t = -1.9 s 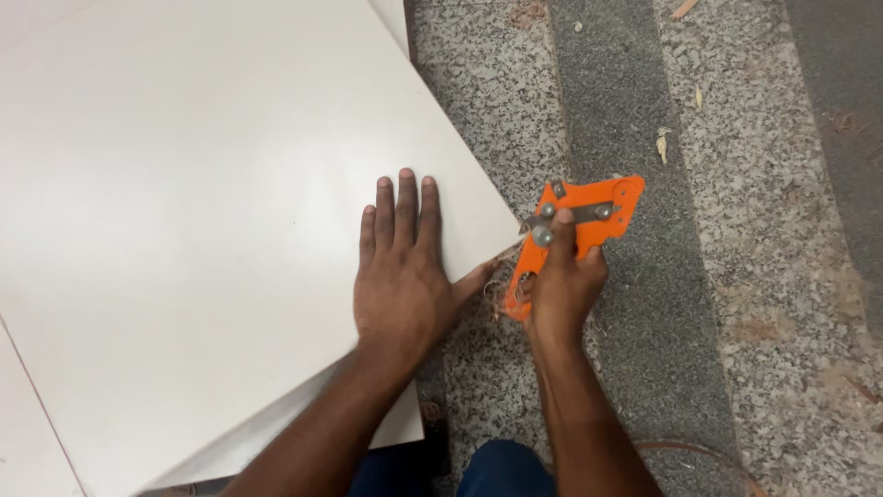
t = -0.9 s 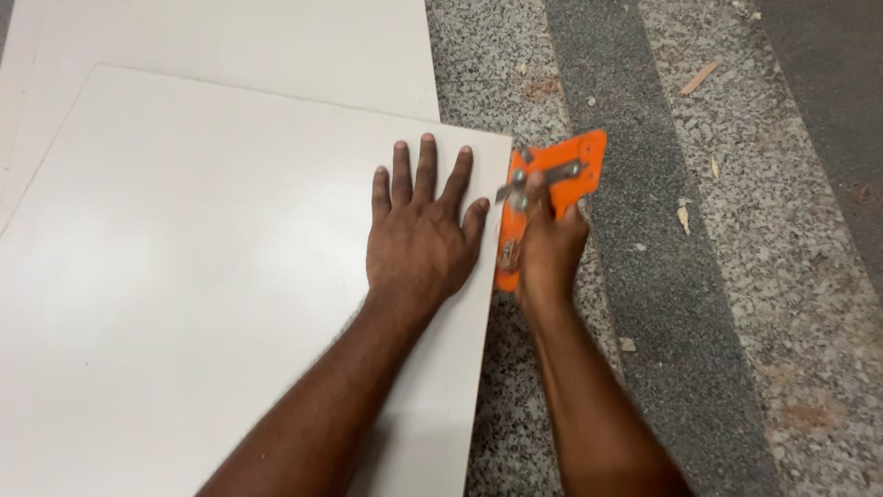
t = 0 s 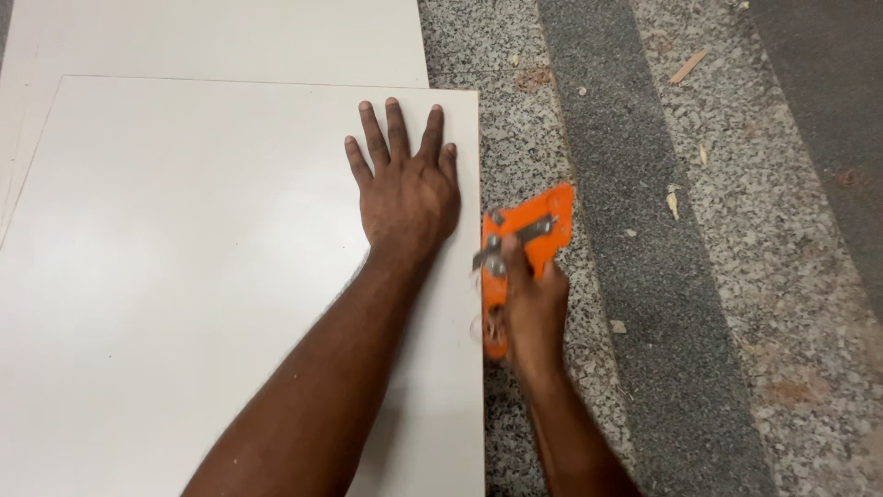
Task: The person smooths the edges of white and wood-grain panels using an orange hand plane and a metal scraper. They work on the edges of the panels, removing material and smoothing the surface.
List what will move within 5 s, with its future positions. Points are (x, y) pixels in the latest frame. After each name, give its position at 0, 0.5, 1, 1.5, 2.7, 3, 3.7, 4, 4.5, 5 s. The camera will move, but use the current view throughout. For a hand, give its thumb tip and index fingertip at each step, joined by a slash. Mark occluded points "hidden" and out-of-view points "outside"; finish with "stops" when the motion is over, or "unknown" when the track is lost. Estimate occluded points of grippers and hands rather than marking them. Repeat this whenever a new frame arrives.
orange edge trimmer: (521, 251) (526, 231) (529, 286) (534, 297) (558, 427) (564, 448) (563, 404) (574, 419) (588, 368) (571, 175)
white square panel: (248, 304) (289, 335) (271, 310) (270, 303) (266, 280) (266, 279) (269, 277) (267, 277) (257, 278) (242, 284)
left hand: (450, 147)/(433, 107) (452, 333)/(423, 271) (469, 332)/(423, 265) (468, 320)/(422, 255) (460, 277)/(419, 223) (458, 272)/(418, 219) (456, 266)/(414, 214) (470, 288)/(419, 228) (472, 455)/(456, 358) (496, 238)/(483, 175)
right hand: (508, 244)/(494, 267) (514, 217)/(512, 240) (519, 275)/(517, 303) (523, 295)/(525, 314) (545, 427)/(533, 437) (551, 442)/(539, 452) (552, 403)/(536, 405) (562, 415)/(554, 431) (578, 359)/(564, 370) (561, 164)/(559, 192)

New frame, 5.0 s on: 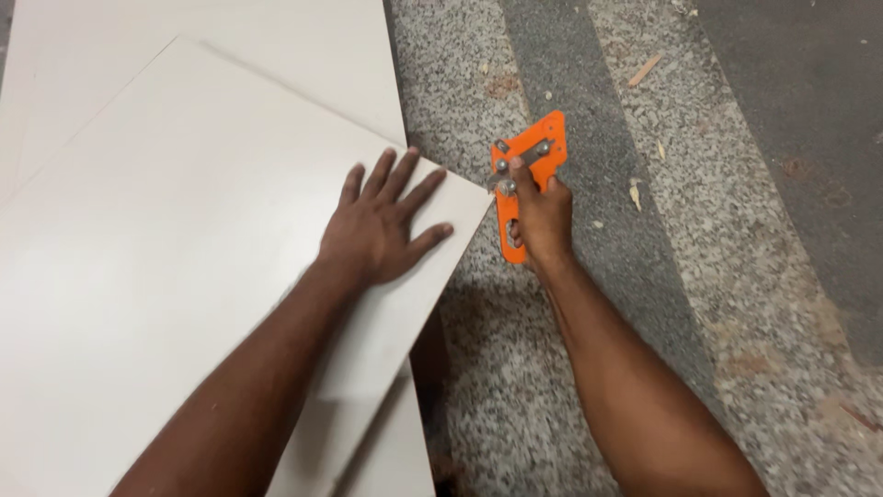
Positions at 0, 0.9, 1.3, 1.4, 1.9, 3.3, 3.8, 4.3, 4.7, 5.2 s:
orange edge trimmer: (526, 168) (508, 159) (504, 111) (504, 136) (493, 167) (524, 426) (536, 413) (538, 396) (525, 342) (496, 236)
white square panel: (200, 276) (245, 282) (244, 291) (245, 292) (236, 297) hidden hidden (280, 324) (282, 304) (252, 316)
left hand: (451, 229)/(440, 170) (446, 142)/(420, 103) (442, 138)/(412, 102) (440, 132)/(410, 98) (431, 131)/(402, 102) unknown
right hand: (514, 158)/(516, 185) (497, 149)/(488, 168) (494, 99)/(488, 120) (495, 127)/(492, 145) (484, 156)/(474, 175) (514, 421)/(508, 421) (527, 410)/(521, 408) (526, 389)/(520, 388) (516, 341)/(508, 349) (483, 230)/(479, 243)

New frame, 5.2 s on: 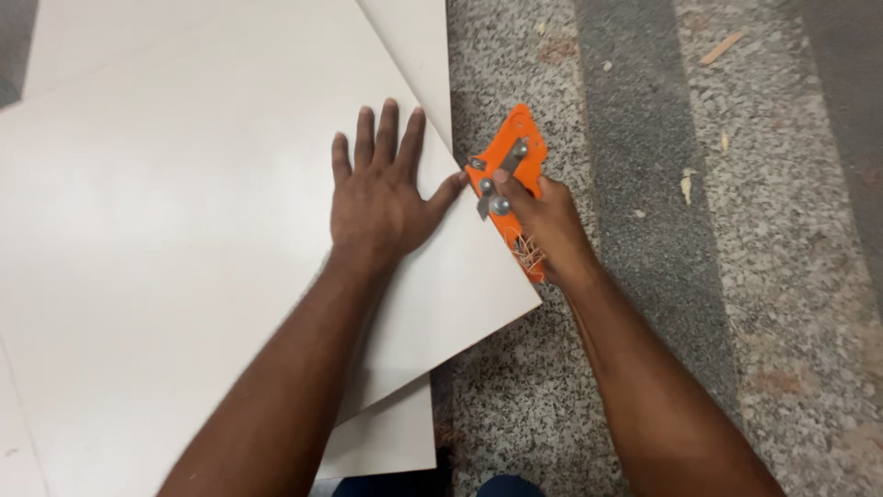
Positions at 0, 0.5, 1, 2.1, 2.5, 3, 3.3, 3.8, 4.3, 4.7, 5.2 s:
orange edge trimmer: (512, 182) (520, 262) (581, 256) (515, 195) (521, 214) (542, 302) (542, 300) (559, 252) (576, 206) (591, 218) (572, 251)
white square panel: (235, 235) (219, 161) (222, 166) (218, 159) (220, 160) (221, 158) (223, 162) (227, 168) (245, 208) (252, 214) (260, 215)
left hand: (467, 178)/(416, 109) (454, 146)/(409, 87) (446, 131)/(404, 78) (453, 129)/(405, 73) (451, 124)/(405, 75) (451, 119)/(404, 70) unknown
right hand: (497, 172)/(493, 188) (504, 255)/(505, 290) (571, 251)/(554, 255) (502, 196)/(502, 219) (508, 227)/(507, 240) (528, 286)/(519, 301) (529, 280)/(522, 293) (548, 238)/(537, 259) (567, 193)/(556, 217) (583, 202)/(563, 216) (567, 234)/(550, 232)

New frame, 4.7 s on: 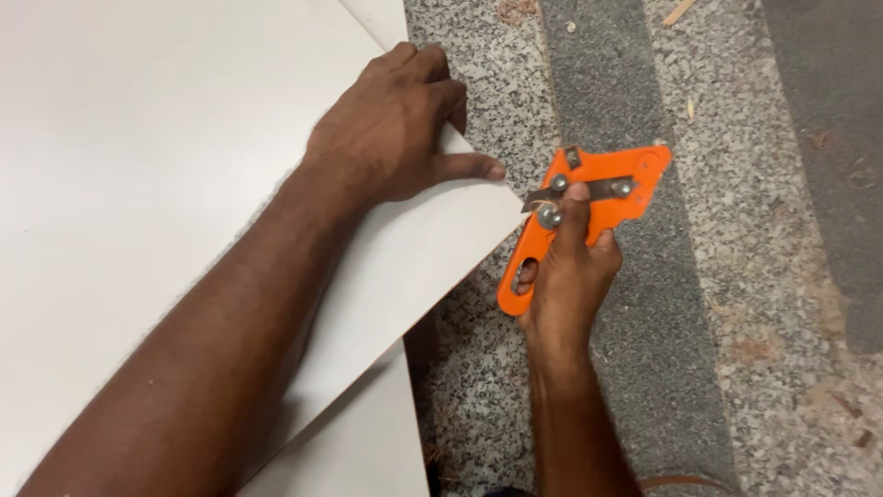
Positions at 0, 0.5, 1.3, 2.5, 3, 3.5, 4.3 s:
orange edge trimmer: (581, 207) (564, 245) (537, 253) (588, 403) stops
white square panel: (172, 214) (184, 214) (188, 220) (144, 240) (170, 240) (14, 211) (113, 161)
left hand: (497, 190)/(444, 129) (500, 177)/(446, 127) (497, 145)/(440, 107) (364, 486)/(354, 420) outside outside outside
right hand: (576, 189)/(550, 206) (563, 225)/(538, 224) (533, 231)/(510, 237) (492, 467)/(518, 371) (471, 407)/(460, 359) (443, 437)/(435, 401) outside

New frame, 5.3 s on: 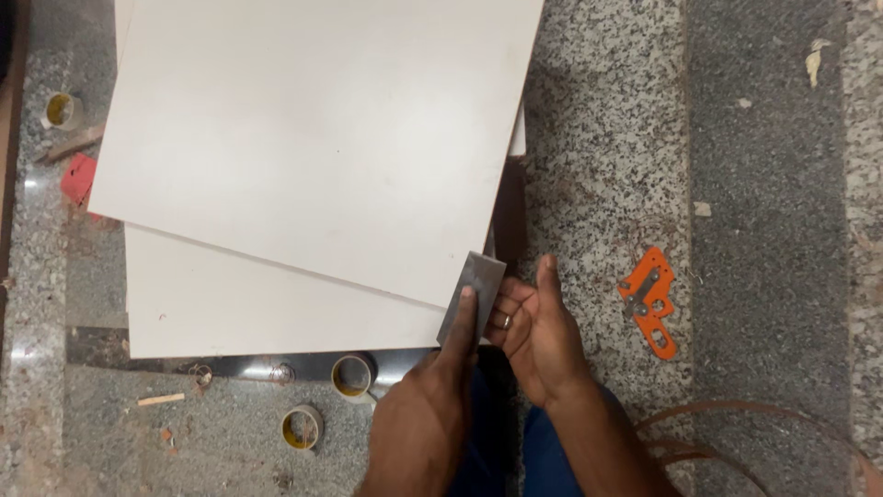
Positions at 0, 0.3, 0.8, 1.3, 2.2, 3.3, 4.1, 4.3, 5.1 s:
white square panel: (324, 90) (337, 66) (339, 57) (353, 61) (370, 65) (342, 72) (376, 141) (417, 188) (479, 140)
wide metal chisel with wooden handle: (462, 331) (465, 316) (460, 272) (482, 219) (522, 160) (598, 53) (454, 97) (440, 95) (304, 101)
left hand: (462, 372)/(455, 298) (463, 354)/(464, 266) (466, 300)/(466, 226) (470, 285)/(480, 192) (512, 193)/(541, 111) (577, 76)/(622, 5) (477, 103)/(459, 44) (459, 99)/(441, 40) (312, 76)/(286, 46)
right hand: (555, 261)/(473, 278) (571, 261)/(477, 271) (566, 254)/(472, 261) (533, 258)/(459, 271) (451, 253)/(469, 218) (438, 247)/(438, 243) (494, 277)/(505, 245) (601, 277)/(599, 254) (387, 69)/(395, 1)

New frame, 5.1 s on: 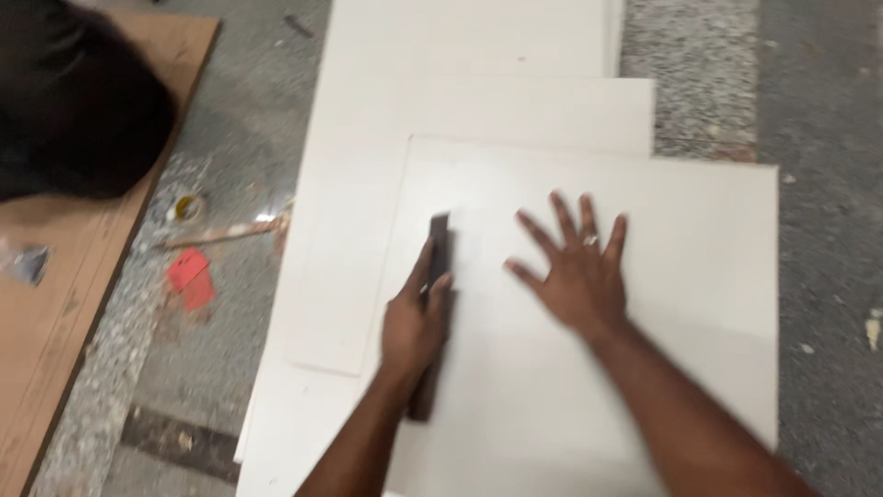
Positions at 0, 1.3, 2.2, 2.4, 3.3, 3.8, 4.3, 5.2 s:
white square panel: (579, 338) (540, 278) stops
wide metal chisel with wooden handle: (436, 287) (327, 396) (352, 250) (356, 229) (362, 151) (313, 312) (372, 277) (462, 84)
left hand: (451, 273)/(427, 237) (334, 409)/(322, 363) (366, 253)/(353, 223) (370, 230)/(356, 199) (370, 149)/(359, 123) (322, 308)/(297, 287) (351, 282)/(361, 257) (388, 131)/(364, 117)
right hand: (507, 266)/(522, 214) (375, 312)/(391, 259) (383, 306)/(395, 255) (383, 303)/(396, 251) (380, 294)/(390, 242) (377, 290)/(390, 237) (384, 301)/(391, 263) (483, 87)/(480, 84)

